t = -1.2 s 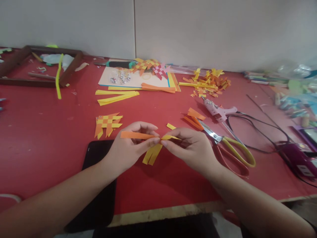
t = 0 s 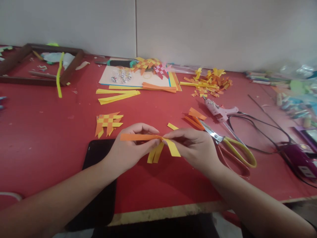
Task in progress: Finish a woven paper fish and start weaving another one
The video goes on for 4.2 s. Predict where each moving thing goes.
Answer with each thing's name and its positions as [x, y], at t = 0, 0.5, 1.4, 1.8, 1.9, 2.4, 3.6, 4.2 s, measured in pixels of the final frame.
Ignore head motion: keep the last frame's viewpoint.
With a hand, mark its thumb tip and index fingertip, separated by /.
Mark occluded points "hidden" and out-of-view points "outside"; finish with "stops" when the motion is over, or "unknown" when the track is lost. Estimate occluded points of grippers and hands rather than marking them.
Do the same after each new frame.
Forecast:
right hand: [165, 140]/[163, 139] [165, 139]/[163, 138] [171, 143]/[162, 141] [164, 143]/[163, 143] [164, 143]/[165, 142] [164, 144]/[170, 142] [164, 140]/[171, 139] [163, 141]/[168, 139]

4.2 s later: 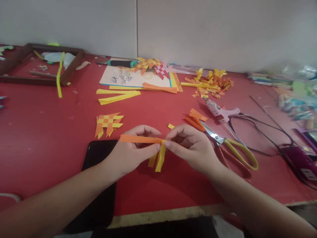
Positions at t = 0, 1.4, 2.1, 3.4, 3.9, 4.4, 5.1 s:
orange and yellow paper strip weave: [159, 143] [160, 146] [161, 143] [151, 127] [152, 130] stops
pink hot glue gun: [220, 112] [220, 112] [220, 112] hidden [193, 141] stops
left hand: [161, 144]/[158, 136] [161, 147]/[156, 143] [160, 144]/[152, 139] [150, 128]/[140, 128] [151, 131]/[142, 130] [152, 131]/[143, 130] [152, 131]/[144, 132]
right hand: [164, 142]/[169, 141] [170, 130]/[176, 147] [179, 125]/[170, 122] unknown

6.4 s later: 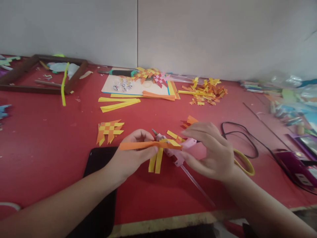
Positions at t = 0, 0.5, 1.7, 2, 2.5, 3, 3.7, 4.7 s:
orange and yellow paper strip weave: [159, 145] [161, 151] [161, 151] [162, 151] [162, 152] [163, 153] [163, 150] [163, 153]
pink hot glue gun: [175, 149] [165, 142] stops
left hand: [161, 146]/[151, 143] [165, 154]/[155, 148] [164, 150]/[155, 148] [164, 151]/[155, 149] [165, 154]/[158, 150] [167, 154]/[159, 151] [164, 150]/[161, 143] [166, 155]/[160, 150]
right hand: [181, 148]/[181, 136] [175, 150]/[167, 147] [173, 152]/[165, 151] [184, 156]/[165, 151] [170, 153]/[167, 154] [169, 153]/[168, 152] [170, 151]/[167, 147] [168, 153]/[167, 152]

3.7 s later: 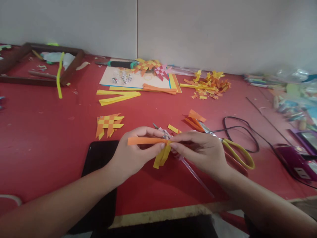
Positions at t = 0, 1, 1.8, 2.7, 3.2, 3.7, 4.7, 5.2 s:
orange and yellow paper strip weave: [164, 144] [164, 147] [168, 144] [170, 140] [170, 140] [168, 148] [162, 173] [159, 173]
left hand: [165, 143]/[162, 137] [167, 149]/[161, 143] [171, 155]/[166, 154] [170, 150]/[172, 149] [171, 149]/[171, 148] [167, 142]/[162, 140] [168, 139]/[171, 146] [147, 122]/[150, 127]
right hand: [171, 145]/[168, 141] [169, 147]/[169, 146] [170, 144]/[170, 148] [174, 138]/[175, 145] [175, 137]/[177, 145] [170, 154]/[174, 155] [175, 142]/[179, 147] [164, 162]/[161, 159]

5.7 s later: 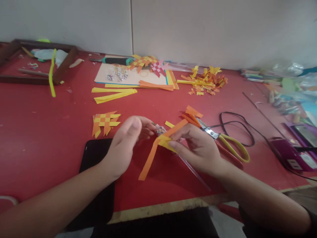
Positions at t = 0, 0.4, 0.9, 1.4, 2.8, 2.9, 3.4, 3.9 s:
orange and yellow paper strip weave: [162, 141] [163, 143] [161, 136] stops
left hand: [142, 118]/[151, 126] [162, 139]/[160, 135] [161, 137]/[154, 128] [158, 132]/[155, 126] [160, 133]/[153, 125] [159, 133]/[153, 125] [159, 136]/[155, 126] [157, 130]/[153, 131]
right hand: [170, 144]/[172, 142] [171, 139]/[168, 136] [174, 139]/[172, 133] [174, 135]/[173, 133] [175, 138]/[175, 128] [175, 138]/[175, 127] [173, 136]/[171, 129] [174, 138]/[173, 134]

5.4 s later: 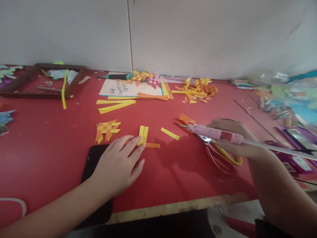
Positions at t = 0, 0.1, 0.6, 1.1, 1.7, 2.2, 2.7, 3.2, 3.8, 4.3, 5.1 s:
pink hot glue gun: [214, 134] [210, 135] [191, 154] stops
left hand: [140, 159]/[145, 145] [141, 160]/[145, 145] [136, 155]/[141, 145] [136, 157]/[142, 149] [132, 161]/[140, 150] [133, 162]/[143, 149] [134, 163]/[145, 150] [135, 163]/[146, 150] [135, 163]/[146, 149] [134, 162]/[144, 150] [138, 137]/[144, 139]
right hand: [210, 138]/[209, 137] [209, 140]/[205, 136] [205, 151]/[187, 142] [146, 134]/[145, 134] [150, 139]/[150, 140] [148, 136]/[147, 136] [148, 135]/[147, 134] [148, 134]/[147, 134] [147, 133]/[146, 133] [145, 134]/[146, 133] [160, 120]/[162, 121]

